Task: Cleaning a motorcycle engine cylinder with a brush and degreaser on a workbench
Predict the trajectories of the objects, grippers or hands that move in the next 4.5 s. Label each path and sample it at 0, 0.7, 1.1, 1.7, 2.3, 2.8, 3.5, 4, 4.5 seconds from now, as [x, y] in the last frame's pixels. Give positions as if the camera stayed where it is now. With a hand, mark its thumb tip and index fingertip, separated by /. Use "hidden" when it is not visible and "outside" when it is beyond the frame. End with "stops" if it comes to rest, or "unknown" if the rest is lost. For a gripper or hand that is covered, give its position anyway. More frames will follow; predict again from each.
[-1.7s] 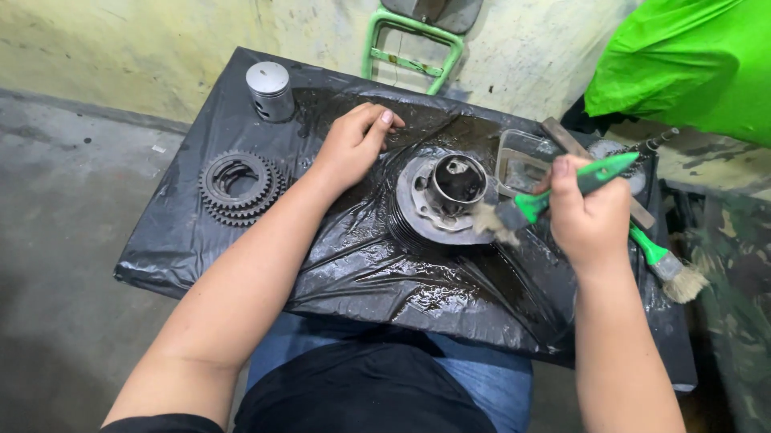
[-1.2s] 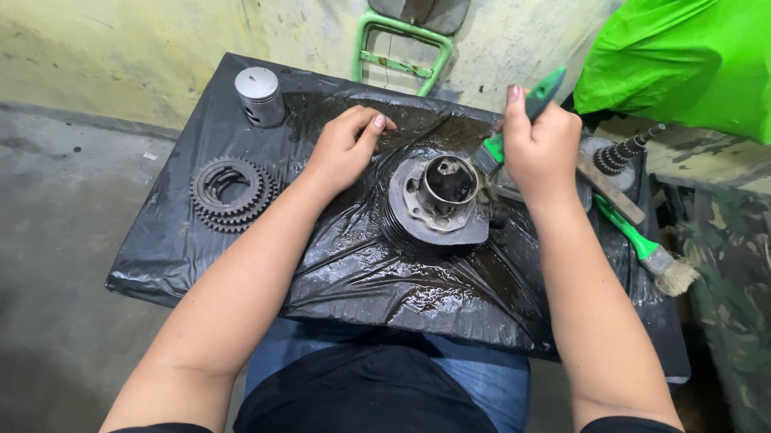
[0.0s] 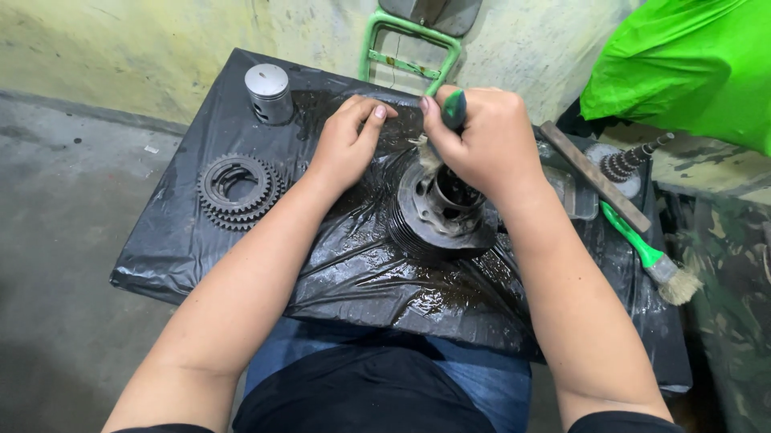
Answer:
green-handled paintbrush: [446, 127] [437, 139] [417, 149] [424, 154] [427, 147] [383, 217] [508, 239] [509, 232] [528, 225]
right hand: [425, 104]/[451, 131] [427, 103]/[440, 129] [398, 118]/[430, 142] [410, 121]/[430, 146] [412, 116]/[433, 143] [373, 202]/[390, 200] [531, 255]/[506, 256] [532, 239]/[519, 230] [544, 235]/[535, 229]

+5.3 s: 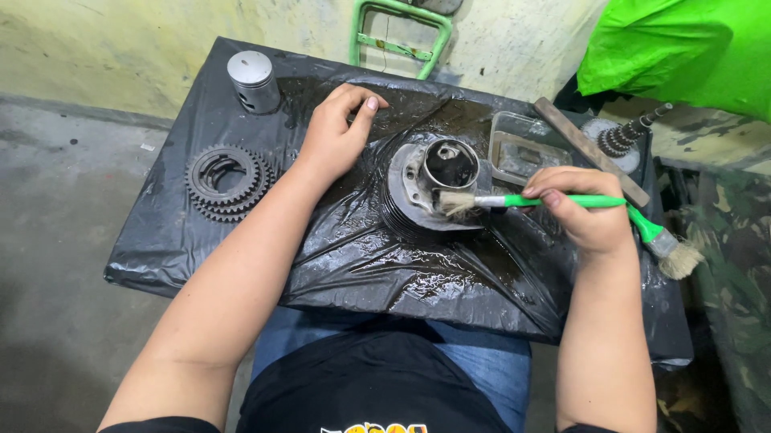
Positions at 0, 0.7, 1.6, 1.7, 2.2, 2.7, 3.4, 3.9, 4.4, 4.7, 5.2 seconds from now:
green-handled paintbrush: [520, 201] [509, 210] [509, 183] [535, 176] [513, 198] [515, 201] [509, 203] [507, 199] [515, 204] [490, 201] [509, 173]
left hand: [373, 101]/[384, 106] [374, 103]/[385, 109] [376, 106]/[386, 112] [377, 106]/[387, 113] [382, 107]/[389, 115] [394, 120]/[398, 127] [393, 120]/[397, 128] [388, 117]/[392, 125] [385, 114]/[391, 122] [387, 116]/[392, 124] [390, 118]/[395, 126]
right hand: [543, 197]/[528, 195] [514, 222]/[507, 202] [509, 190]/[509, 184] [542, 186]/[534, 176] [531, 204]/[519, 187] [552, 197]/[516, 193] [548, 201]/[510, 201] [543, 186]/[510, 199] [544, 192]/[521, 207] [514, 201]/[497, 207] [540, 180]/[533, 168]

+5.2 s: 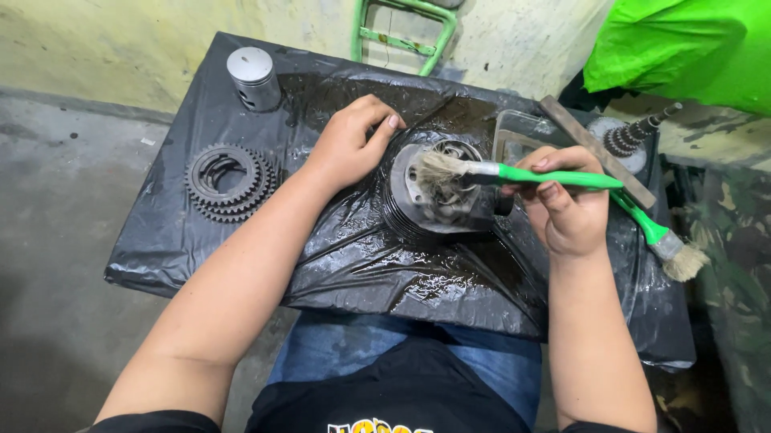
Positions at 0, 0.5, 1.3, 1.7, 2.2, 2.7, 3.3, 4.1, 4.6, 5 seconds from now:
green-handled paintbrush: [516, 174] [509, 178] [516, 187] [500, 193] [460, 168] [452, 151] [504, 170] [474, 176] [483, 171] [486, 172]
right hand: [548, 183]/[541, 170] [535, 190]/[533, 173] [550, 171]/[543, 160] [522, 187]/[523, 174] [453, 173]/[464, 162] [452, 152]/[446, 144] [499, 160]/[490, 149] [485, 161]/[480, 156] [505, 152]/[494, 151] [507, 148]/[496, 149]

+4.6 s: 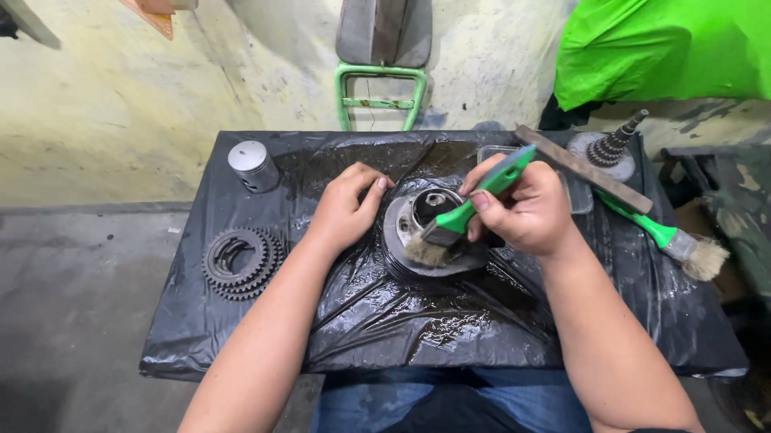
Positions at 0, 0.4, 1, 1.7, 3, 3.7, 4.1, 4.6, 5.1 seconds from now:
green-handled paintbrush: [461, 214] [465, 214] [501, 152] [476, 162] [493, 152] [471, 163] [481, 154] [483, 149] [490, 153]
right hand: [476, 194]/[467, 194] [478, 190]/[470, 192] [518, 124]/[506, 133] [495, 133]/[480, 149] [517, 125]/[501, 139] [491, 133]/[476, 152] [508, 125]/[492, 144] [510, 125]/[495, 142] [518, 122]/[496, 140]

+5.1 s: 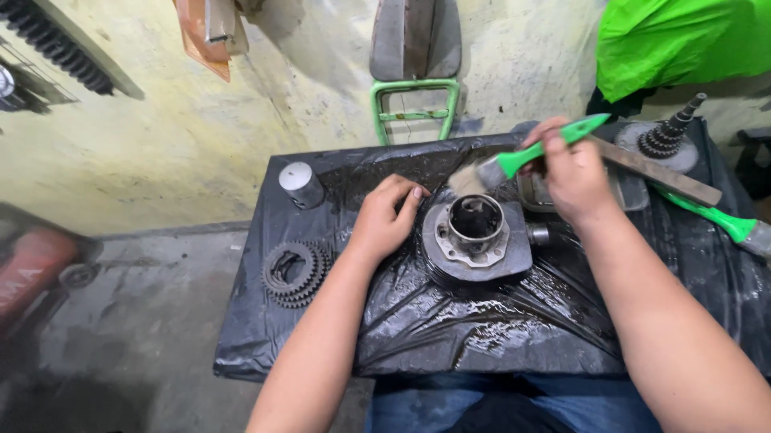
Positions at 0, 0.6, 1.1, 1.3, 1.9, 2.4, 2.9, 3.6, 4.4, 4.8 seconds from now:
green-handled paintbrush: [522, 156] [523, 164] [532, 159] [533, 151] [541, 162] [473, 212] [475, 218] [467, 216] [532, 183] [575, 145]
right hand: [549, 124]/[527, 142] [544, 127]/[526, 153] [562, 118]/[540, 143] [568, 117]/[544, 137] [555, 135]/[572, 132] [454, 229]/[458, 216] [454, 231]/[465, 217] [454, 223]/[463, 214] [596, 147]/[582, 157] [664, 101]/[629, 123]

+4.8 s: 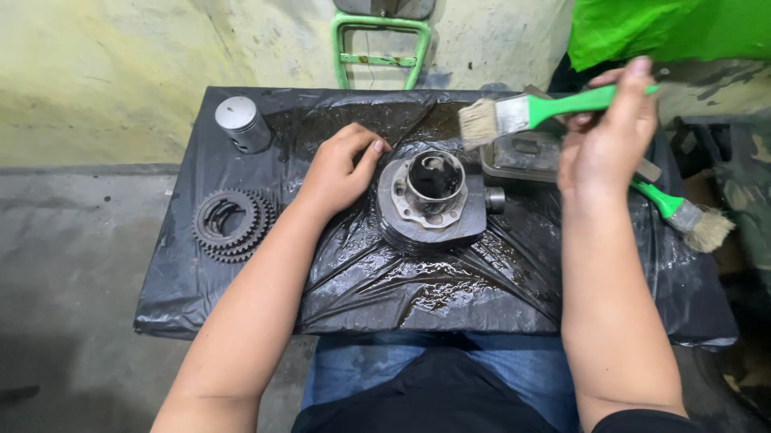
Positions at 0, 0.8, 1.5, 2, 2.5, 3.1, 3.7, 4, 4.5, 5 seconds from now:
green-handled paintbrush: [548, 108] [535, 120] [537, 146] [538, 146] [543, 156] [531, 140] [527, 137] [509, 140] [540, 150] [534, 136]
right hand: [644, 67]/[605, 89] [615, 75]/[582, 98] [602, 84]/[576, 116] [611, 87]/[581, 116] [617, 87]/[577, 128] [574, 88]/[541, 117] [545, 105]/[518, 123] [529, 113]/[501, 133] [577, 92]/[533, 150] [565, 91]/[536, 128]

